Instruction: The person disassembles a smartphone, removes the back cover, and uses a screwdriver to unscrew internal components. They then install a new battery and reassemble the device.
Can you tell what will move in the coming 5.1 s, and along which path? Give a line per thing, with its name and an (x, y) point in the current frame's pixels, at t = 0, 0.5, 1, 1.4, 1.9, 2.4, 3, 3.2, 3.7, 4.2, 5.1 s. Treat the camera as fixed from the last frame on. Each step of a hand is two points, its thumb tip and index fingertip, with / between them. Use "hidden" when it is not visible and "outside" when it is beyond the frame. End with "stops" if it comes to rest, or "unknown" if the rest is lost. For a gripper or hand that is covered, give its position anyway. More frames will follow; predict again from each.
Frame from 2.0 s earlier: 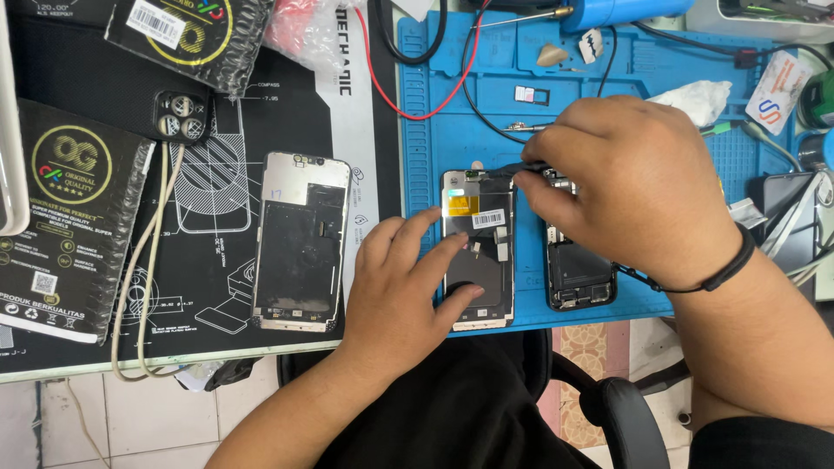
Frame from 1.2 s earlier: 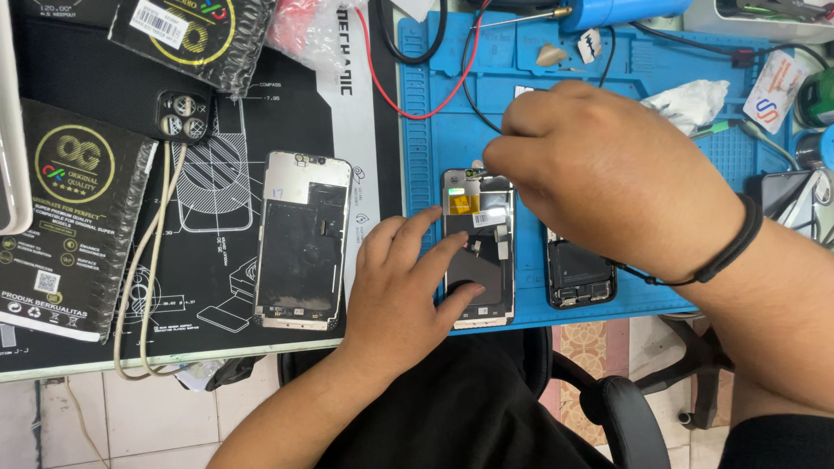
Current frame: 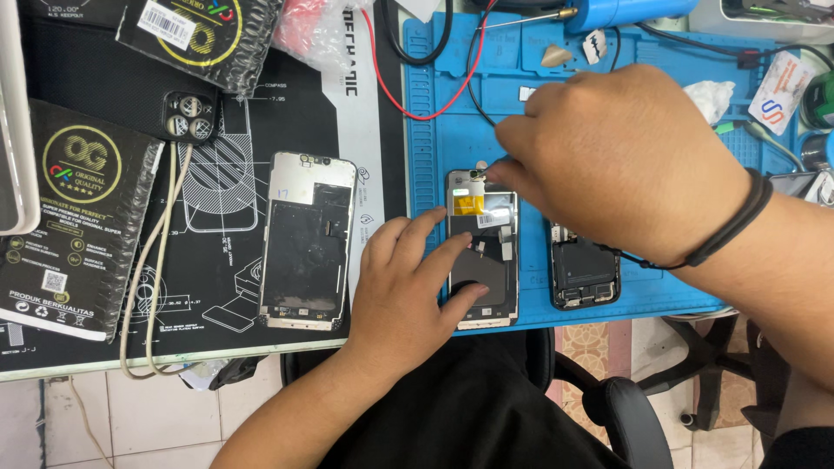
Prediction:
green-capped precision screwdriver: (490, 169) (491, 170) (491, 170) (495, 166) (527, 156) (542, 157) (539, 159) (539, 157) (534, 160) (521, 164) (519, 163)
right hand: (503, 180)/(526, 150) (501, 173)/(540, 148) (503, 175)/(538, 148) (505, 177)/(522, 153) (536, 174)/(543, 142) (551, 173)/(562, 145) (550, 173)/(560, 147) (547, 170)/(558, 145) (541, 174)/(557, 150) (538, 169)/(534, 150) (526, 170)/(553, 142)

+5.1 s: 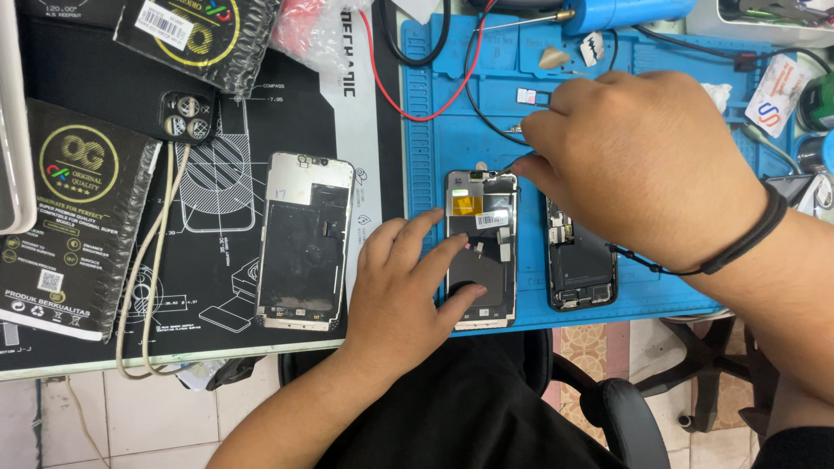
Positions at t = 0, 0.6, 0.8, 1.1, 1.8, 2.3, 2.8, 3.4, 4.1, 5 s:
green-capped precision screwdriver: (516, 164) (481, 122) (442, 120) (422, 124) (416, 162) (409, 162) (381, 127) (375, 121) (409, 126) (409, 126)
phone display panel with yellow tape and barcode: (481, 249) (480, 250) (482, 250) (480, 250) (473, 251) (471, 253) (463, 254) (424, 244) (470, 241) (472, 242)
left hand: (480, 294)/(462, 240) (477, 294)/(459, 240) (478, 294)/(460, 239) (477, 293)/(459, 240) (470, 297)/(451, 247) (461, 292)/(441, 245) (469, 283)/(450, 232) (434, 240)/(425, 202) (462, 288)/(446, 241) (466, 293)/(447, 249)
right hand: (524, 171)/(550, 143) (508, 120)/(497, 99) (468, 128)/(457, 105) (447, 135)/(441, 119) (510, 301)/(520, 265) (449, 178)/(445, 159) (415, 128)/(404, 119) (405, 107)/(398, 86) (518, 224)/(526, 193) (503, 298)/(524, 239)

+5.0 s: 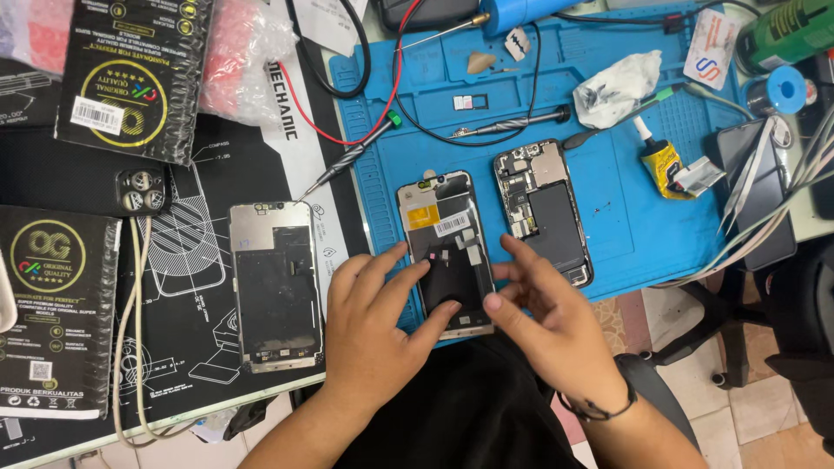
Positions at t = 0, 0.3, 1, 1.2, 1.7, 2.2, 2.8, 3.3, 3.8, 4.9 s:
phone display panel with yellow tape and barcode: (446, 255) (448, 259) (497, 322) (488, 327) (481, 327) (479, 328) (496, 335) (498, 352) (359, 304) (386, 283)
opened phone body with exposed battery: (542, 215) (542, 215) (542, 215) (542, 215) (542, 215) (542, 215) (542, 215) (542, 215) (542, 215) (491, 235)
left hand: (450, 309)/(421, 267) (439, 300)/(409, 259) (443, 325)/(457, 301) (436, 325)/(456, 305) (441, 324)/(456, 304) (442, 324)/(455, 306) (454, 344)/(463, 321) (471, 421)/(496, 351) (340, 350)/(387, 293) (384, 333)/(375, 254)
right hand: (488, 305)/(501, 241) (478, 289)/(478, 262) (540, 360)/(555, 298) (528, 364)/(549, 321) (526, 368)/(548, 341) (522, 379)/(538, 352) (526, 366)/(541, 332) (544, 328)/(551, 300) (533, 264)/(584, 197) (468, 289)/(539, 205)

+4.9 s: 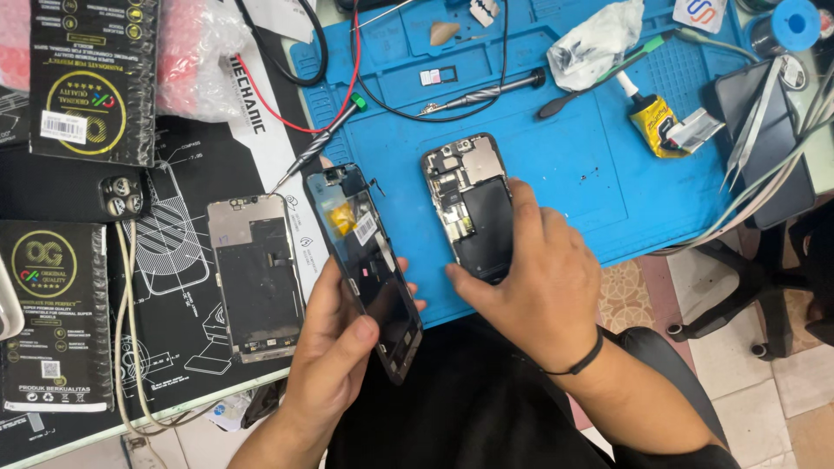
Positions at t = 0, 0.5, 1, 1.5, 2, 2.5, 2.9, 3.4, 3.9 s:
phone display panel with yellow tape and barcode: (367, 267) (375, 260) (401, 250) (415, 251) (425, 245) (431, 241) (435, 237) (430, 240) (429, 242)
left hand: (365, 315)/(358, 239) (374, 304)/(366, 232) (411, 297)/(388, 223) (433, 310)/(406, 230) (439, 288)/(412, 220) (452, 286)/(419, 222) (454, 280)/(422, 218) (452, 289)/(419, 227) (451, 288)/(420, 230)
right hand: (456, 268)/(519, 176) (472, 273)/(522, 177) (520, 235)/(526, 201) (457, 275)/(444, 237) (458, 257)/(449, 218) (455, 259)/(446, 216) (453, 258)/(447, 213) (450, 257)/(443, 212) (458, 256)/(448, 219)

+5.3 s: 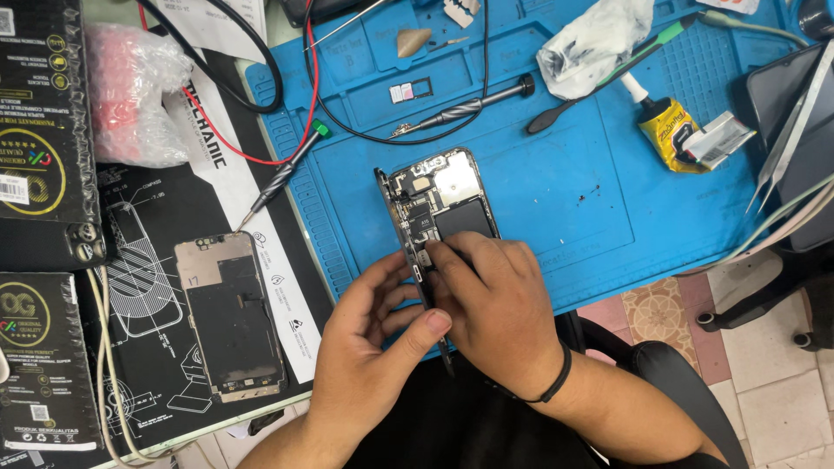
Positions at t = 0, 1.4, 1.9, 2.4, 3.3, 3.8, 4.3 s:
left hand: (439, 318)/(409, 254) (448, 323)/(424, 261) (450, 318)/(428, 258) stops
right hand: (434, 282)/(428, 241) (442, 276)/(433, 238) stops

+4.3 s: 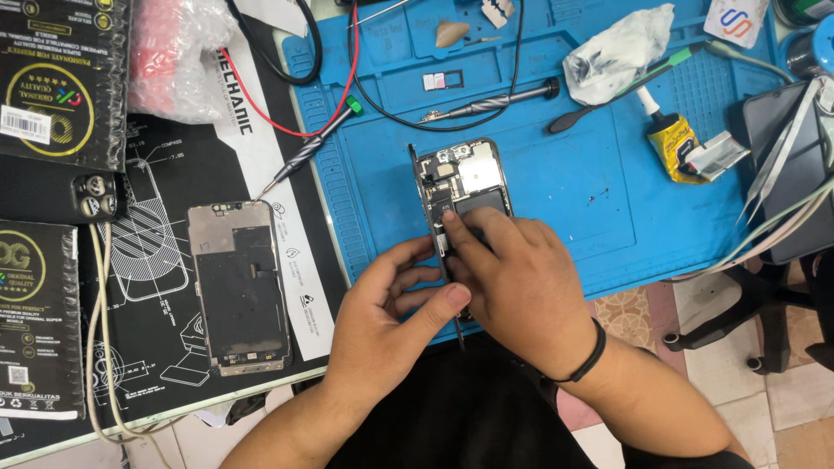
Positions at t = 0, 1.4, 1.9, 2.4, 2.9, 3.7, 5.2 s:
right hand: (456, 262)/(447, 217) (471, 258)/(465, 220) (535, 228)/(534, 204) (485, 182)/(477, 167) (474, 201)/(469, 187) (466, 211)/(437, 190) (464, 216)/(437, 197)

